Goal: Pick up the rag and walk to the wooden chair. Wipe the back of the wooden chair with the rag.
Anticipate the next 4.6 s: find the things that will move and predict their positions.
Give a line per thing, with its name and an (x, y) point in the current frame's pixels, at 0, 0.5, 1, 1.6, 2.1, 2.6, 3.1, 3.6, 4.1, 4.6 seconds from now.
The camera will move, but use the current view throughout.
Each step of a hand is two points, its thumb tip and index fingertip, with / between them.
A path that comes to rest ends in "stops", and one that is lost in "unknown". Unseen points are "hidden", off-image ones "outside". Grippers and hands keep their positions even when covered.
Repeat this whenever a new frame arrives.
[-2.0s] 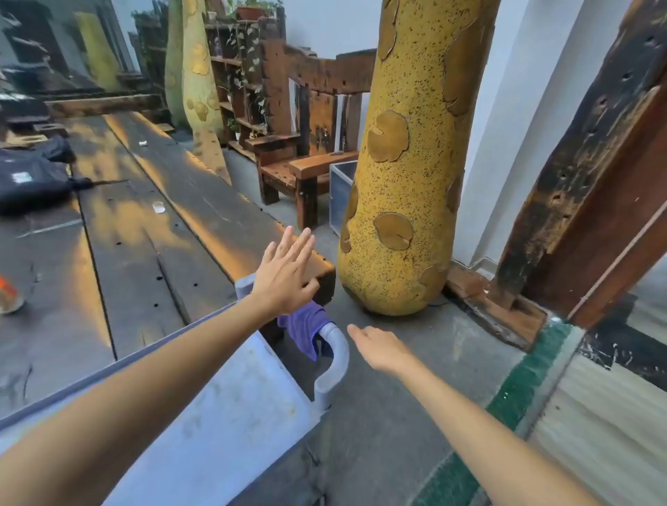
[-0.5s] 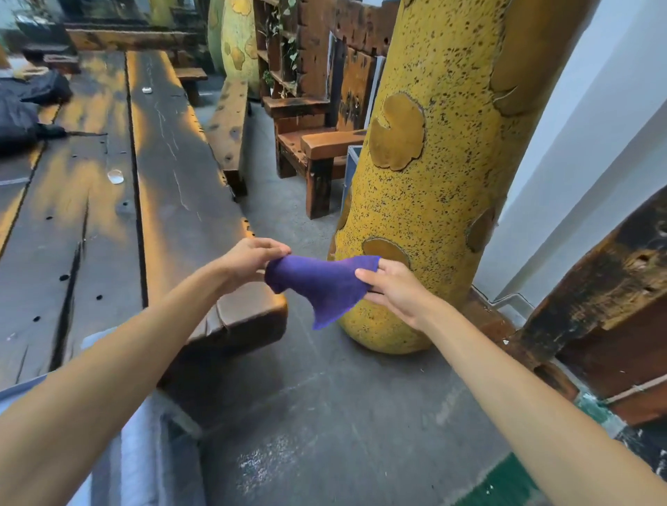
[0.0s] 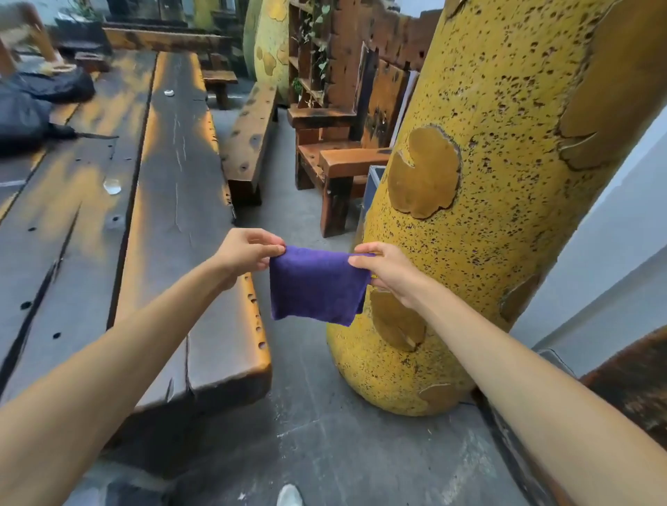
purple rag: (318, 285) (314, 202) (314, 152) (313, 123) (312, 99) (326, 69) (318, 63) (326, 42) outside outside
left hand: (282, 249)/(283, 248) (284, 182)/(286, 181) (290, 140)/(289, 144) (298, 116)/(300, 120) (302, 92)/(304, 96) (316, 64)/(319, 69) (312, 61)/(313, 65) (323, 40)/(325, 43) (351, 0)/(353, 1) outside
right hand: (347, 261)/(354, 252) (339, 190)/(335, 190) (340, 146)/(341, 146) (337, 131)/(338, 133) (336, 103)/(332, 108) (344, 76)/(340, 76) (335, 68)/(330, 69) (342, 45)/(339, 44) outside outside

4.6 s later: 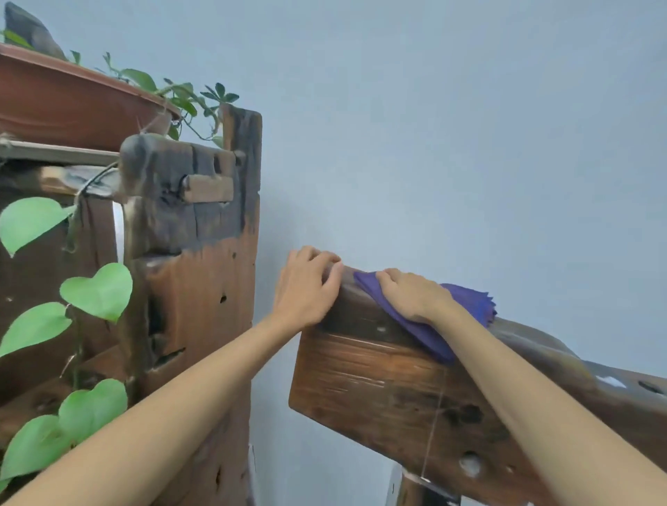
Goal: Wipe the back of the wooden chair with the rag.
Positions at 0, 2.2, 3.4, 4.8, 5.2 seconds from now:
purple rag: (432, 311) (319, 405) (464, 352) (554, 363) (626, 403)
left hand: (334, 264)/(336, 268) (307, 278)/(332, 294) (311, 285)/(330, 295) (378, 272)/(354, 282) (461, 293)/(419, 295)
right hand: (382, 270)/(383, 280) (288, 448)/(281, 419) (419, 362)/(423, 327) (530, 320)/(529, 335) (602, 379)/(592, 405)

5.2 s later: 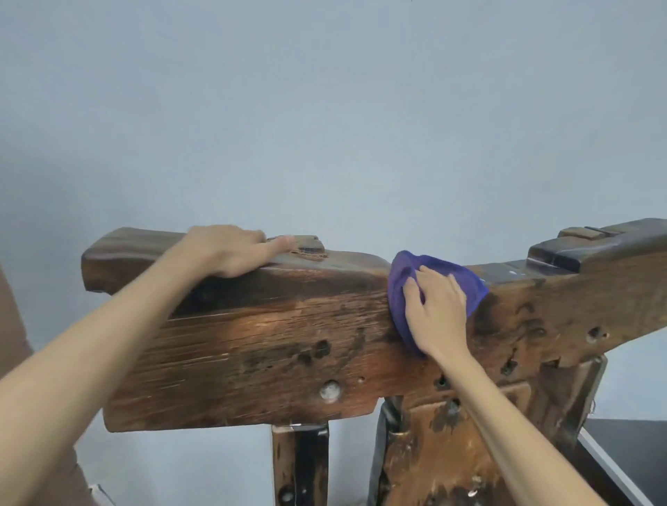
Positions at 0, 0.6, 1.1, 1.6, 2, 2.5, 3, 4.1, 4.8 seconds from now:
purple rag: (429, 294) (417, 293) (317, 302) (367, 311) (291, 408) outside (265, 346) (298, 248) (251, 242)
left hand: (291, 234)/(255, 247) (309, 223)/(267, 253) (304, 219)/(272, 243) (231, 203)/(195, 240) (182, 319)/(173, 339) (244, 424)/(214, 395) (186, 215)/(189, 200) (103, 149)/(164, 191) (80, 173)/(114, 181)
right hand: (413, 281)/(410, 304) (399, 253)/(399, 284) (267, 289)/(285, 258) (358, 313)/(338, 290) (266, 442)/(254, 414) outside (262, 345)/(220, 336) (256, 238)/(266, 247) (181, 241)/(205, 263)

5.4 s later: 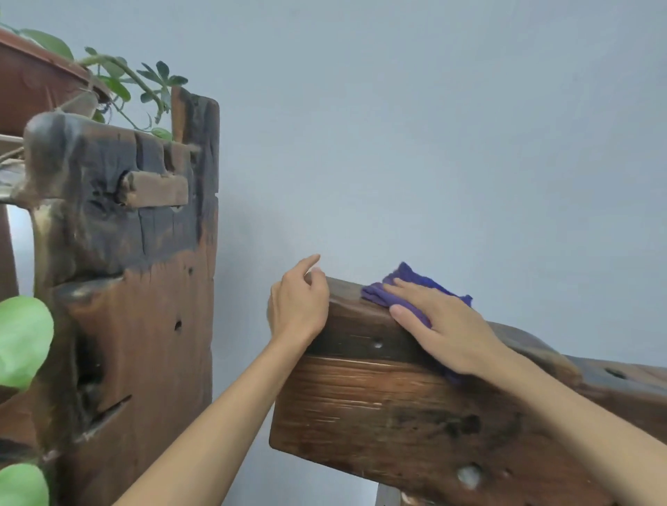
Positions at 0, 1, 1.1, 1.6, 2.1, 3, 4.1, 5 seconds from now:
purple rag: (417, 299) (495, 325) (501, 332) (518, 329) (536, 356) (581, 438) (587, 459) (458, 470)
left hand: (311, 266)/(319, 257) (499, 281)/(462, 312) (495, 281)/(458, 314) (487, 281)/(463, 308) (502, 283)/(459, 313) (520, 325)/(462, 310) (551, 341)/(510, 342) (554, 333)/(507, 328)
right hand: (395, 305)/(383, 281) (456, 296)/(443, 316) (482, 294)/(481, 336) (486, 309)/(481, 332) (485, 375)/(499, 340) (558, 466)/(564, 435) (542, 450)/(586, 432) (473, 489)/(465, 454)

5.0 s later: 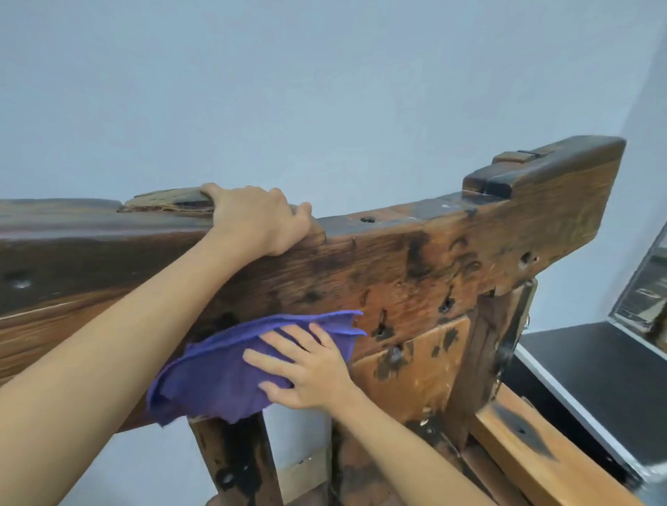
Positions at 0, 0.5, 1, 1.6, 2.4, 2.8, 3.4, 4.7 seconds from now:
purple rag: (245, 365) (429, 330) (329, 334) (354, 323) (454, 412) (427, 361) (463, 346) (378, 235)
left hand: (300, 195)/(267, 205) (301, 207)/(279, 214) (304, 204)/(277, 213) (367, 312)/(344, 270) (423, 336)/(437, 362) (450, 313)/(436, 300) (420, 306)/(392, 281) (294, 198)/(263, 219)
right hand: (262, 374)/(249, 348) (403, 307)/(386, 302) (330, 314)/(320, 284) (347, 308)/(335, 270) (463, 350)/(446, 366) (460, 343)/(424, 351) (487, 299)/(477, 278) (351, 250)/(338, 216)

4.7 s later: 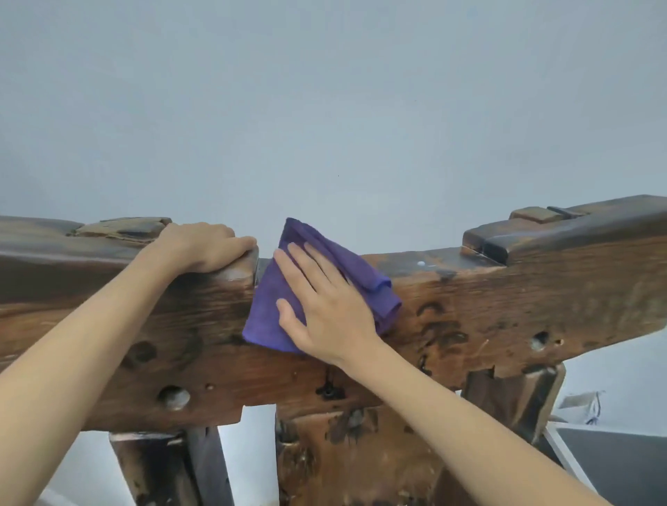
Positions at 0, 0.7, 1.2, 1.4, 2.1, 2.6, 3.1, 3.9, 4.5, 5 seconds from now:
purple rag: (321, 287) (311, 289) (433, 262) (397, 259) (441, 270) (303, 264) (359, 256) (480, 290) (548, 228) (581, 224)
left hand: (251, 237)/(230, 252) (244, 222)/(230, 235) (245, 225)/(230, 243) (234, 228)/(225, 245) (249, 234)/(229, 246) (240, 223)/(230, 235) (237, 236)/(228, 246) unknown
right hand: (283, 299)/(282, 261) (266, 257)/(272, 263) (396, 234)/(393, 256) (386, 247)/(391, 256) (407, 243)/(415, 263) (278, 246)/(282, 265) (345, 252)/(345, 260) (475, 295)/(479, 258) (510, 215)/(501, 209) (560, 203)/(551, 209)

